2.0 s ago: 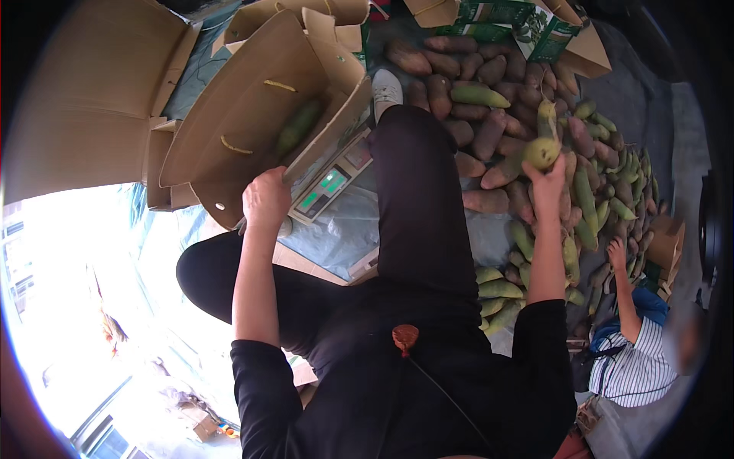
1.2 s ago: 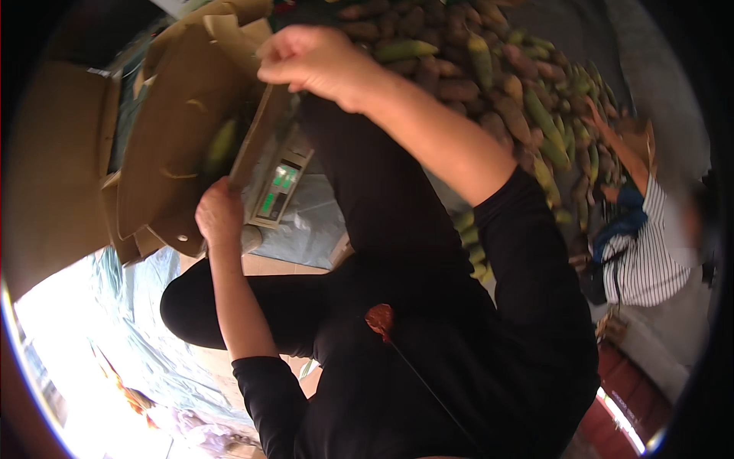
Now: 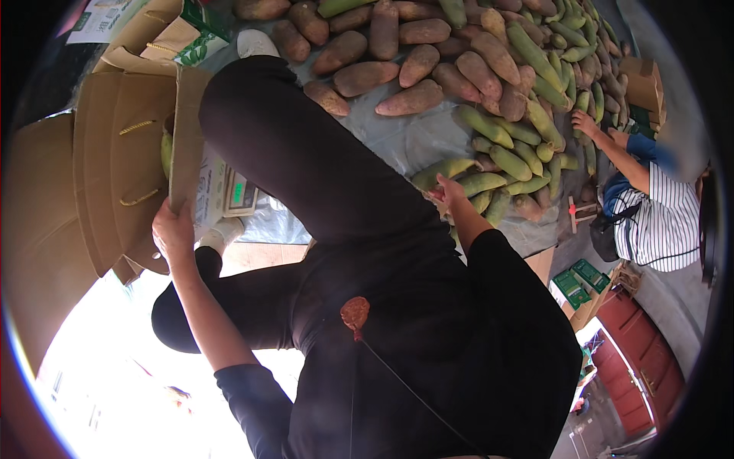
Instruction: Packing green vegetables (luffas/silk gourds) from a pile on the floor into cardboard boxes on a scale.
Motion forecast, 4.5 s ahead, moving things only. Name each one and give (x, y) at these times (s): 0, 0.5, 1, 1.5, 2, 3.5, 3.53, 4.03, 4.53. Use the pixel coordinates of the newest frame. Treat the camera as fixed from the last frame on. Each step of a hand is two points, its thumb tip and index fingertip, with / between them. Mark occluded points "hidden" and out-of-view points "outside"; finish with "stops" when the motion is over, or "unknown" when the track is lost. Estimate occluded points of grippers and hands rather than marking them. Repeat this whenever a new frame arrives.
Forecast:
green vegetable with curly root: (442, 172) (428, 156) (425, 127) outside (132, 160) hidden hidden hidden (183, 147)
long green vegetable: (481, 184) (481, 184) hidden hidden hidden (466, 190) (461, 187) (466, 180) (379, 25)
left hand: (185, 204)/(177, 197) (186, 206)/(180, 199) (194, 206)/(190, 207) (196, 201)/(195, 200) (196, 198)/(192, 199) (185, 202)/(178, 195) (181, 208)/(174, 202) (197, 210)/(186, 206) (196, 231)/(194, 231)
right hand: (435, 175)/(437, 183) (430, 147)/(440, 149) (417, 141)/(428, 131) (296, 2)/outside (143, 148)/(109, 142) (485, 186)/(502, 175) (479, 186)/(496, 174) (478, 176)/(485, 164) (430, 32)/(435, 4)

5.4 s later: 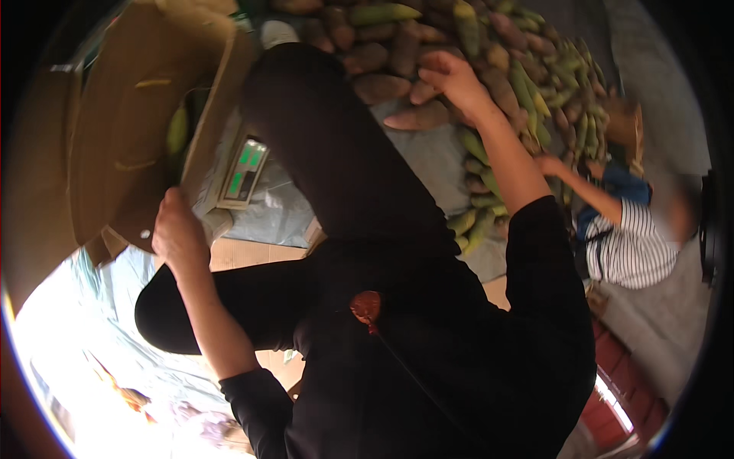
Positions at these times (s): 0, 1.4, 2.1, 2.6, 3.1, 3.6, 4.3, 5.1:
open cardboard box with large lid flap: (161, 120) (162, 127) (146, 133) (145, 140) (153, 129) (167, 123) (164, 126) (149, 138)
long green vegetable: hidden (462, 223) (434, 24) (192, 31) (207, 102) stops
curved green vegetable: (498, 185) (498, 185) (498, 185) (498, 185) (498, 185) (498, 185) (502, 189) (466, 129)
right hand: (421, 73)/(420, 62) (443, 228)/(442, 226) (460, 36)/(475, 14) outside (397, 58)/(400, 42) (454, 188)/(458, 187) (485, 186)/(483, 172) (476, 127)/(484, 108)

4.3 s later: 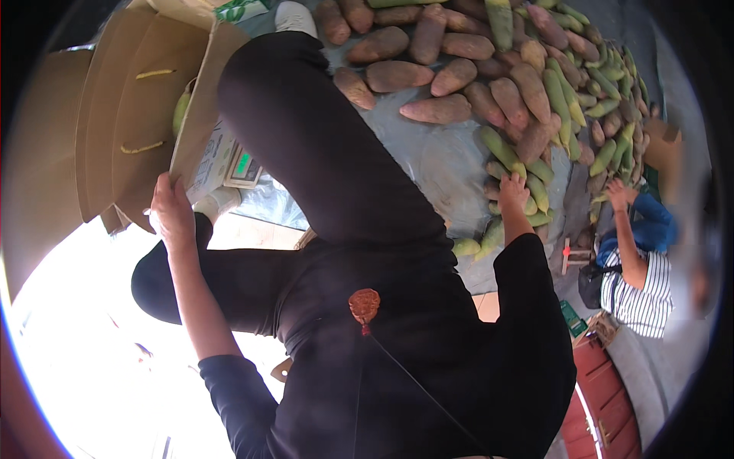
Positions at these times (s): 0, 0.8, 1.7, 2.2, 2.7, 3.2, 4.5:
open cardboard box with large lid flap: (158, 115) (144, 127) (146, 132) (147, 139) (166, 120) (166, 120) (145, 133)
curved green vegetable: (522, 197) (490, 126) (182, 80) stops
left hand: (177, 181)/(170, 176) (187, 179)/(184, 179) (183, 176)/(183, 176) (181, 178)/(169, 172) (164, 183)/(156, 175) (158, 196)/(152, 185) (169, 202)/(164, 196)
right hand: (506, 191)/(506, 175) (500, 126)/(511, 106) (320, 10)/outside (462, 157)/(464, 155) (481, 223)/(486, 216) (430, 263)/(427, 245) (475, 139)/(495, 110)

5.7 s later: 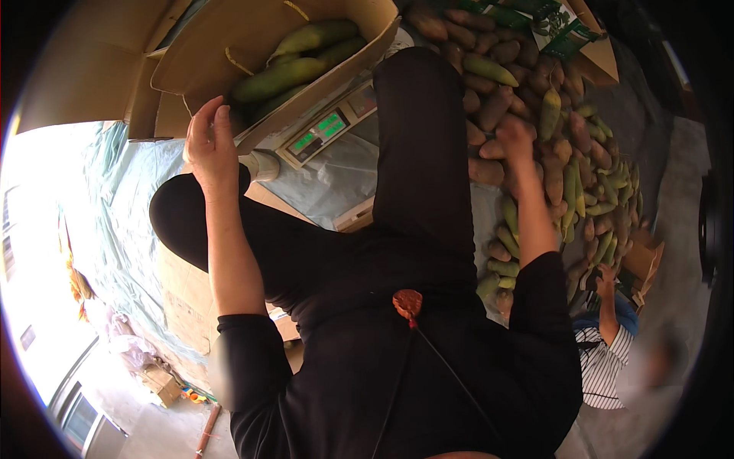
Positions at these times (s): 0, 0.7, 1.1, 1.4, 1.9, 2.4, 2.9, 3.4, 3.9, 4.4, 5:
green vegetable with yellow band: (512, 219) (512, 219) (512, 219) (512, 219) (506, 219) (500, 221) (485, 212) (513, 165) (453, 20) (420, 10) (515, 154)
left hand: (223, 109)/(220, 101) (221, 113)/(222, 105) (217, 111)/(218, 103) (215, 115)/(216, 107) (219, 118)/(222, 108) (232, 114)/(235, 105) (237, 113)/(238, 107) (231, 115)/(233, 106) (226, 115)/(228, 108) (218, 121)/(220, 112) (222, 118)/(227, 109)
right hand: (497, 130)/(501, 122) (453, 225)/(454, 222) (467, 234)/(469, 230) (503, 243)/(509, 239) (502, 240)/(519, 236) (488, 239)/(499, 240) (489, 222)/(483, 226) (523, 181)/(513, 175) (494, 36)/(448, 32) (451, 8)/(415, 6) (507, 156)/(499, 156)

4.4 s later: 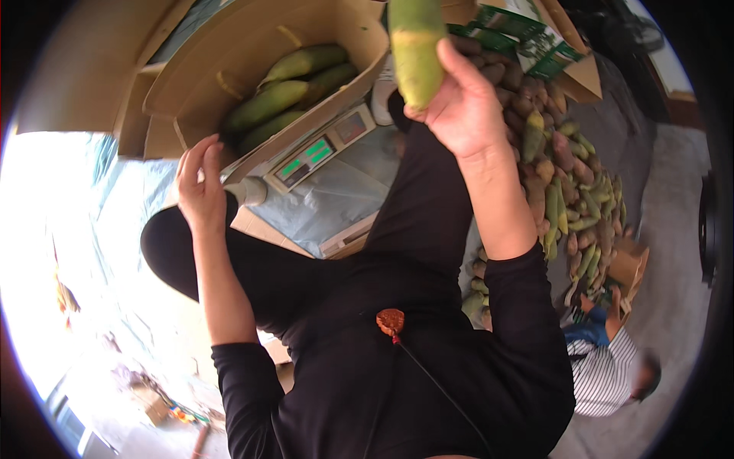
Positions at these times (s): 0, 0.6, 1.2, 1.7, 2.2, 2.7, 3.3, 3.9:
open cardboard box with large lid flap: (270, 86) (270, 86) (270, 86) (270, 86) (272, 78) (247, 71) (159, 214) (236, 336)
green vegetable with yellow band: (416, 46) (497, 181) hidden hidden hidden hidden hidden hidden
left hand: (211, 148)/(213, 139) (215, 145)/(220, 136) (194, 143)/(189, 128) (194, 149)/(176, 143) (207, 147)/(202, 135) (188, 134)/(189, 135) (157, 278)/(161, 277) (216, 363)/(210, 370)
right hand: (448, 45)/(412, 41) (491, 180)/(484, 181) (488, 138)/(487, 134) (413, 27)/(408, 22) (372, 32)/(366, 26) (338, 4)/(339, 1) (160, 142)/(168, 119) (253, 329)/(245, 295)

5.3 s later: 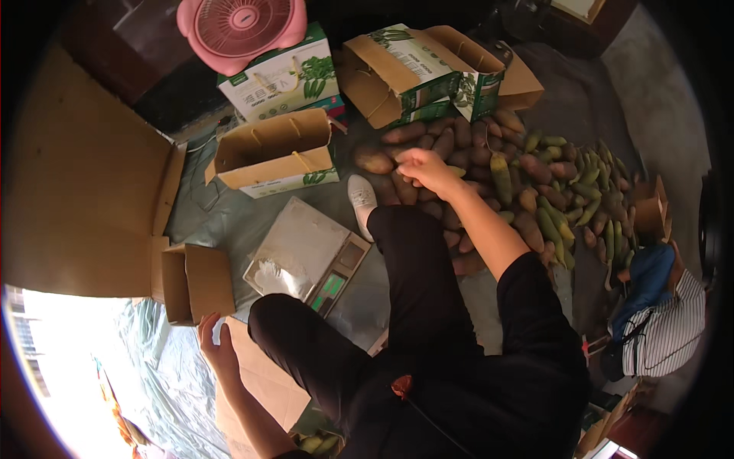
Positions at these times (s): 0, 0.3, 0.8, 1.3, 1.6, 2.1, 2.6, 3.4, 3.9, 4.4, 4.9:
green and white printed carton: (470, 71) (470, 71) (470, 71) (473, 74) (464, 74) (489, 111) (510, 124) (271, 210) (281, 262) (270, 273) (255, 262)
left hand: (224, 331)/(217, 319) (260, 283)/(257, 270) (268, 272)/(265, 261) (260, 278)/(257, 267) (258, 286)/(255, 273) (253, 286)/(249, 276) (247, 288)/(243, 276) (204, 312)/(196, 300) (281, 277)/(261, 258) (306, 260)/(297, 260) (271, 300)/(274, 293)
right hand: (398, 168)/(394, 162) (436, 181)/(435, 176) (451, 134)/(453, 130) (489, 83)/(488, 75) (484, 93)/(484, 88) (509, 99)/(515, 97) (554, 96)/(554, 94) (320, 250)/(321, 240) (341, 328)/(335, 325) (341, 345)/(324, 335) (435, 186)/(428, 174)

